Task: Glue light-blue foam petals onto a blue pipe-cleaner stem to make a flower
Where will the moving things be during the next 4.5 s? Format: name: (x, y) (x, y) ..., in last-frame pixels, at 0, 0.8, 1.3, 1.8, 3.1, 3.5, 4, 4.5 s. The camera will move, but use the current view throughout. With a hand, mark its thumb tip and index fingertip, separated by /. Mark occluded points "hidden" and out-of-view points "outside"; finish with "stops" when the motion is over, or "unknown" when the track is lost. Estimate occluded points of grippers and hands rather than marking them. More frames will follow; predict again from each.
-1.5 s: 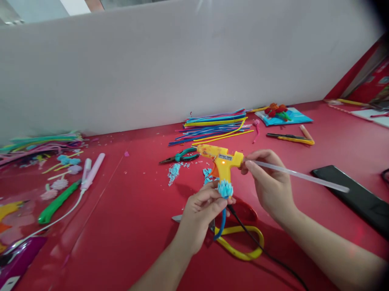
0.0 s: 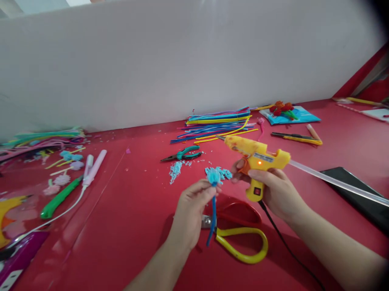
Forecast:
yellow hot glue gun: (258, 158) (250, 180) (249, 180) (246, 183) (247, 160) stops
light-blue flower on blue pipe-cleaner stem: (214, 189) (201, 183) (201, 183) (199, 181) (200, 182) (186, 178) (200, 182) (213, 191)
light-blue foam petal: hidden hidden hidden hidden hidden (230, 174) (221, 178) (224, 185)
left hand: (216, 190)/(218, 193) (202, 180)/(205, 183) (202, 180)/(204, 184) (199, 178)/(201, 183) (198, 178)/(201, 180) (188, 175)/(190, 180) (200, 179)/(203, 185) (217, 188)/(216, 196)
right hand: (246, 173)/(239, 170) (237, 190)/(241, 202) (238, 190)/(247, 205) (235, 193)/(239, 203) (213, 189)/(209, 190) (225, 179)/(225, 181) (225, 182)/(221, 184) (227, 184)/(228, 187)

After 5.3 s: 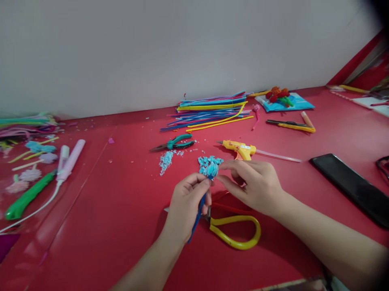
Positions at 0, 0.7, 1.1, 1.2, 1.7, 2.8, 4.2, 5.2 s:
light-blue flower on blue pipe-cleaner stem: (208, 183) (208, 183) (208, 182) (208, 182) (209, 182) (205, 180) (186, 170) (189, 172)
left hand: (210, 179)/(211, 188) (212, 181)/(210, 189) (211, 180)/(210, 189) (211, 180)/(210, 189) (211, 181)/(210, 191) (205, 177)/(206, 185) (191, 169)/(193, 175) (192, 171)/(196, 173)
right hand: (223, 179)/(221, 171) (217, 181)/(217, 173) (218, 180)/(217, 170) (219, 180)/(217, 171) (219, 179)/(218, 172) (223, 180)/(220, 172) (245, 150)/(249, 154) (242, 155)/(240, 155)

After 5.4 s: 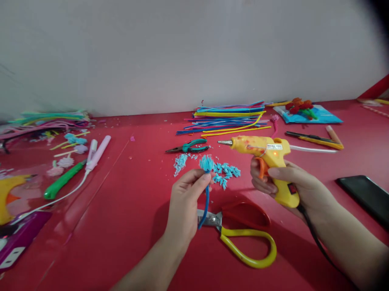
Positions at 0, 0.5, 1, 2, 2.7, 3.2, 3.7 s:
yellow hot glue gun: (269, 152) (277, 155) (277, 176) hidden (288, 191) (287, 197) (282, 195)
light-blue flower on blue pipe-cleaner stem: (207, 176) (206, 175) (209, 176) (216, 181) (231, 204) (227, 200) (226, 198)
left hand: (209, 177)/(210, 177) (207, 175)/(212, 180) (210, 175)/(217, 180) (213, 186)/(223, 189) (216, 205)/(225, 185) (216, 202)/(228, 175) (218, 203)/(228, 177)
right hand: (270, 172)/(259, 167) (261, 171)/(255, 168) (257, 190)/(249, 191) unknown

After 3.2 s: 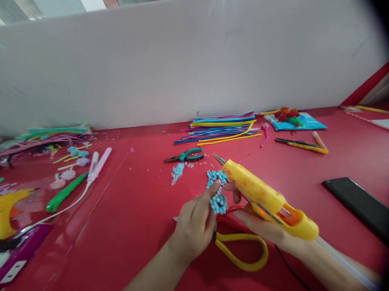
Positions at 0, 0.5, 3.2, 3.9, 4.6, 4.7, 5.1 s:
yellow hot glue gun: (267, 200) (264, 198) (253, 202) (251, 203) (250, 203) stops
light-blue flower on blue pipe-cleaner stem: (218, 205) (218, 203) (201, 184) stops
left hand: (209, 208)/(219, 182) (211, 209)/(219, 184) (202, 183)/(206, 190) (202, 184)/(203, 194) stops
right hand: (233, 210)/(225, 199) (231, 207)/(222, 194) (234, 209)/(236, 215) (233, 209)/(226, 203) (234, 211)/(229, 204) (234, 210)/(230, 205) (233, 209)/(235, 213)

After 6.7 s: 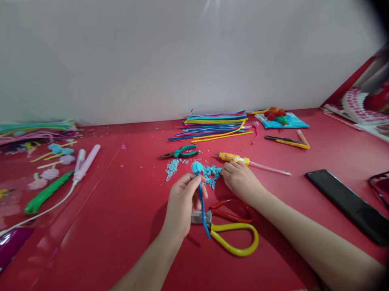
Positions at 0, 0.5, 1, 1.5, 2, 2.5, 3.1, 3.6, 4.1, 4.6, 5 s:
light-blue flower on blue pipe-cleaner stem: (199, 180) (200, 180) (200, 180) (200, 181) (210, 187) (212, 186) (212, 191) stops
light-blue foam petal: hidden hidden hidden (217, 176) (219, 180) (215, 184) stops
left hand: (201, 178)/(204, 183) (202, 178)/(204, 184) (203, 179)/(206, 184) (203, 179)/(206, 184) (211, 186)/(212, 195) (214, 187)/(219, 192) (214, 193)/(213, 204) stops
right hand: (224, 176)/(223, 178) (222, 179)/(221, 180) (224, 179)/(223, 180) (224, 175)/(218, 177) (223, 180)/(222, 179) (218, 183)/(219, 187) (224, 182)/(224, 186) (224, 189)/(220, 182) (223, 189)/(218, 183) stops

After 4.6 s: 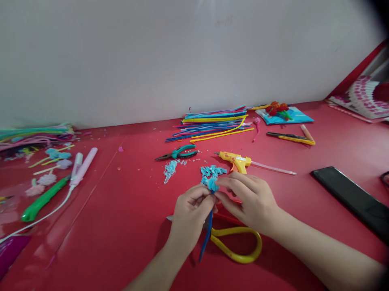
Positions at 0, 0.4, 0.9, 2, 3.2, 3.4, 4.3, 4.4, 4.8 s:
yellow hot glue gun: (237, 161) (237, 161) (237, 161) (243, 157) (247, 189) (247, 188) (241, 187) (239, 185) (242, 167)
light-blue flower on blue pipe-cleaner stem: (212, 196) (212, 195) (208, 192) (199, 183) (194, 181) (195, 181) (194, 182) (194, 181) (188, 178)
left hand: (215, 197)/(214, 210) (214, 198)/(214, 209) (210, 192)/(216, 200) (200, 181)/(206, 186) (195, 182)/(200, 189) (195, 182)/(200, 189) (195, 182)/(199, 189) (195, 182)/(199, 188) (190, 178)/(194, 181)
right hand: (221, 194)/(216, 188) (221, 196)/(216, 187) (223, 184)/(219, 183) (237, 170)/(233, 168) (230, 198)/(235, 206) (228, 198)/(234, 205) (226, 197)/(232, 206) (226, 197)/(237, 207) (231, 183)/(232, 175)

